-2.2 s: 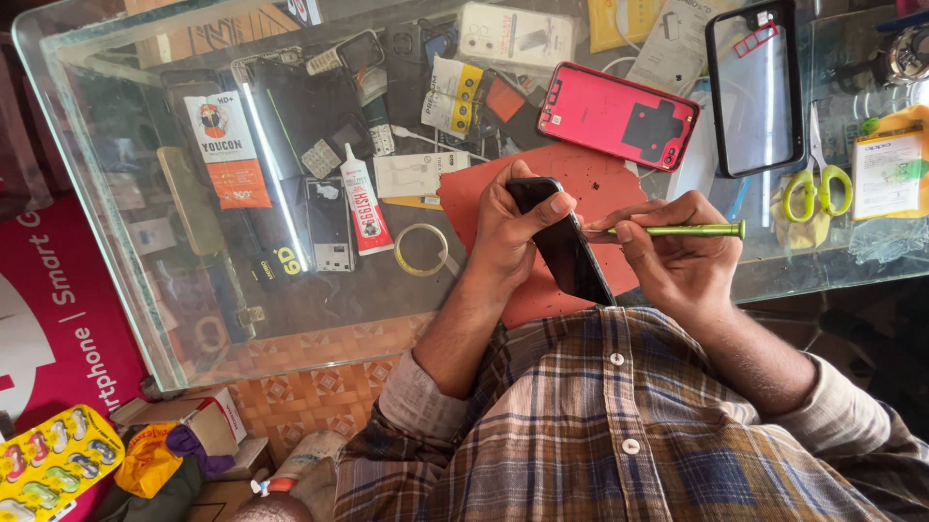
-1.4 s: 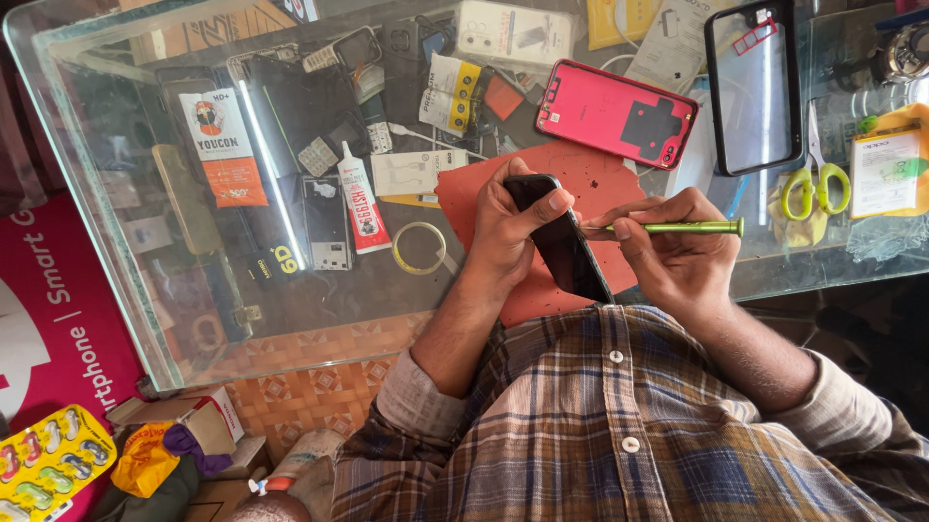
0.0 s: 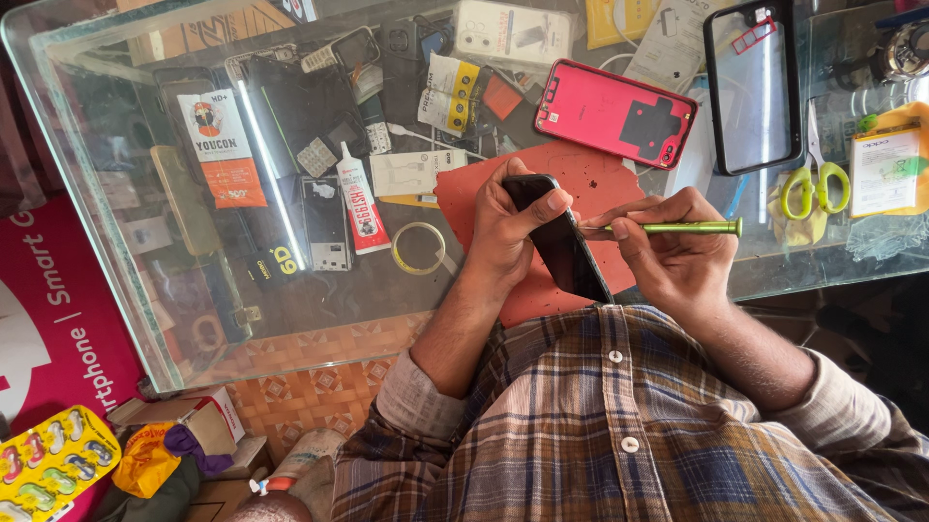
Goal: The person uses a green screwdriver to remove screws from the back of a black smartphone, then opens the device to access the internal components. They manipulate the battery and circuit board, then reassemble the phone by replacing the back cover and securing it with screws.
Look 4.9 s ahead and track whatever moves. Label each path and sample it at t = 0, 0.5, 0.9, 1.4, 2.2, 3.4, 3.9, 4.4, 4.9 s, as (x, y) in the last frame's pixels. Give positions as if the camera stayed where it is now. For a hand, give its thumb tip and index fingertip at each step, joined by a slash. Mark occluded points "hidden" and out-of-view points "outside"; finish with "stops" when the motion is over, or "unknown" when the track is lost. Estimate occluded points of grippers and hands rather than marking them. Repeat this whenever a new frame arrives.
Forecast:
black smartphone: (559, 241) (559, 241) (559, 241) (559, 241) (521, 248) (550, 243) (559, 258) (550, 231) (553, 232)
green screwdriver: (668, 228) (668, 228) (668, 228) (668, 228) (639, 242) (626, 274) (620, 223) (679, 193) (669, 219)
left hand: (560, 196)/(533, 189) (559, 195)/(531, 187) (559, 196)/(532, 187) (558, 195)/(531, 187) (464, 190)/(526, 148) (559, 216)/(545, 195) (504, 240)/(559, 144) (545, 201)/(525, 169) (555, 194)/(531, 187)
right hand: (622, 222)/(635, 217) (622, 223)/(636, 216) (622, 221)/(635, 216) (622, 222)/(635, 216) (608, 258)/(600, 261) (586, 278)/(604, 266) (597, 244)/(587, 255) (663, 205)/(668, 190) (644, 214)/(671, 204)

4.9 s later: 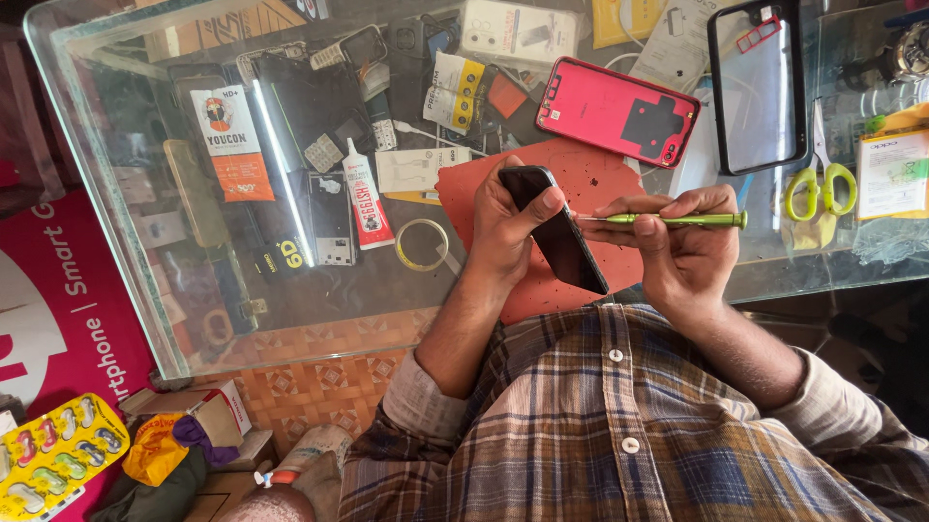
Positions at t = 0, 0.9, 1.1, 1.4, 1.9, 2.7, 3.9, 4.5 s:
right hand: (646, 214)/(673, 204) (631, 219)/(661, 207) stops

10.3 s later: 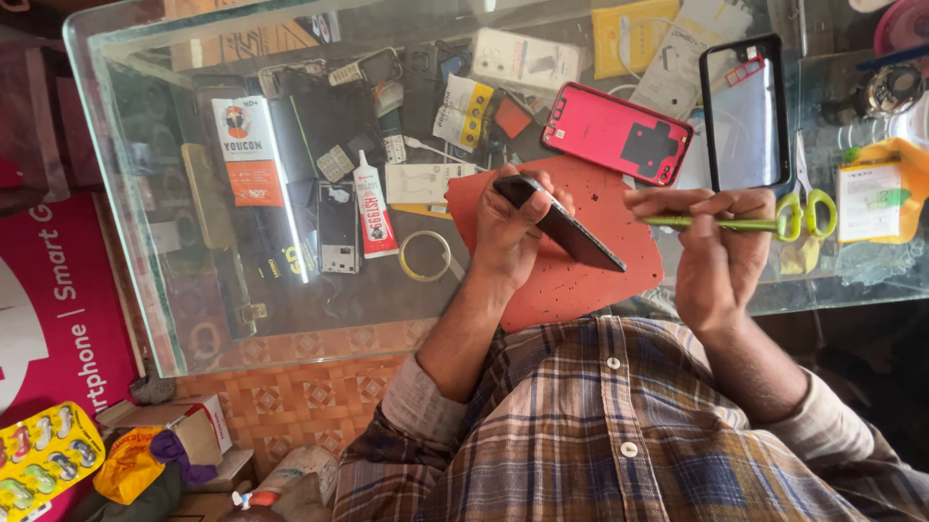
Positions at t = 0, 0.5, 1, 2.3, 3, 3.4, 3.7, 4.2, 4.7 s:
green screwdriver: (700, 223) (600, 282) (637, 210) (577, 177) (555, 186) (562, 176) (559, 173) (564, 171) (553, 255)
left hand: (545, 201)/(529, 189) (518, 237)/(505, 172) (543, 252)/(516, 202) (549, 254)/(538, 214) (551, 252)/(539, 215) (549, 254)/(541, 211) (549, 255)/(537, 215) (547, 254)/(538, 214) (533, 216)/(526, 208)
right hand: (699, 222)/(703, 215) (589, 257)/(596, 256) (635, 210)/(614, 205) (570, 188)/(593, 170) (541, 216)/(548, 201) (549, 192)/(566, 159) (550, 187)/(568, 150) (555, 186)/(576, 145) (580, 228)/(540, 214)

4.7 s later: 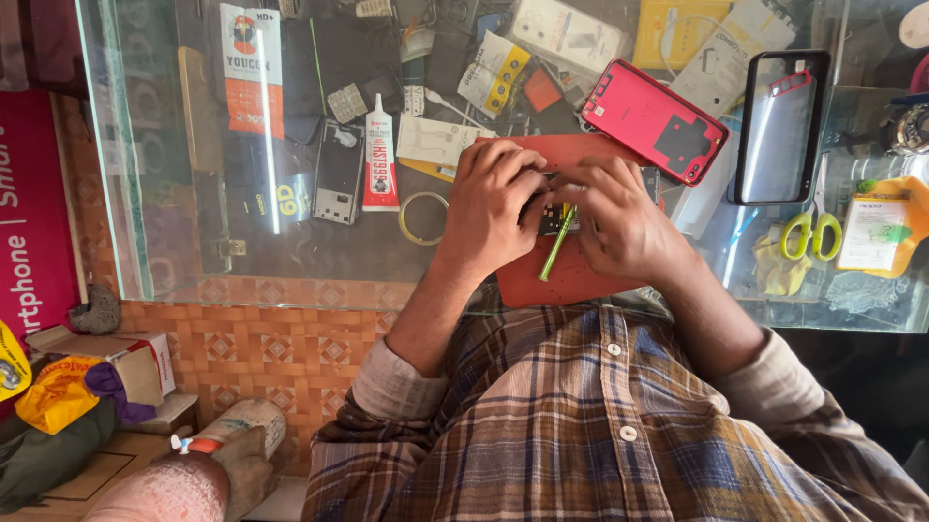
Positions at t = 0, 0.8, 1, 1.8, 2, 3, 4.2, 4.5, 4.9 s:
green screwdriver: (557, 239) (590, 189) (581, 195) (581, 195) (562, 214) (577, 198) (591, 212) (575, 229) (578, 219)
left hand: (544, 197)/(539, 187) (516, 198)/(527, 159) (510, 195)/(527, 157) (550, 247)/(533, 159) (553, 245)/(534, 157) (551, 245)/(532, 156) (552, 251)/(539, 158) (547, 249)/(527, 146) (540, 248)/(509, 142)
right hand: (588, 217)/(554, 195) (589, 201)/(624, 172) (580, 202)/(607, 177) (563, 205)/(590, 185) (556, 231)/(571, 213) (581, 204)/(595, 190) (582, 225)/(618, 194) (552, 240)/(577, 222) (559, 220)/(586, 191)

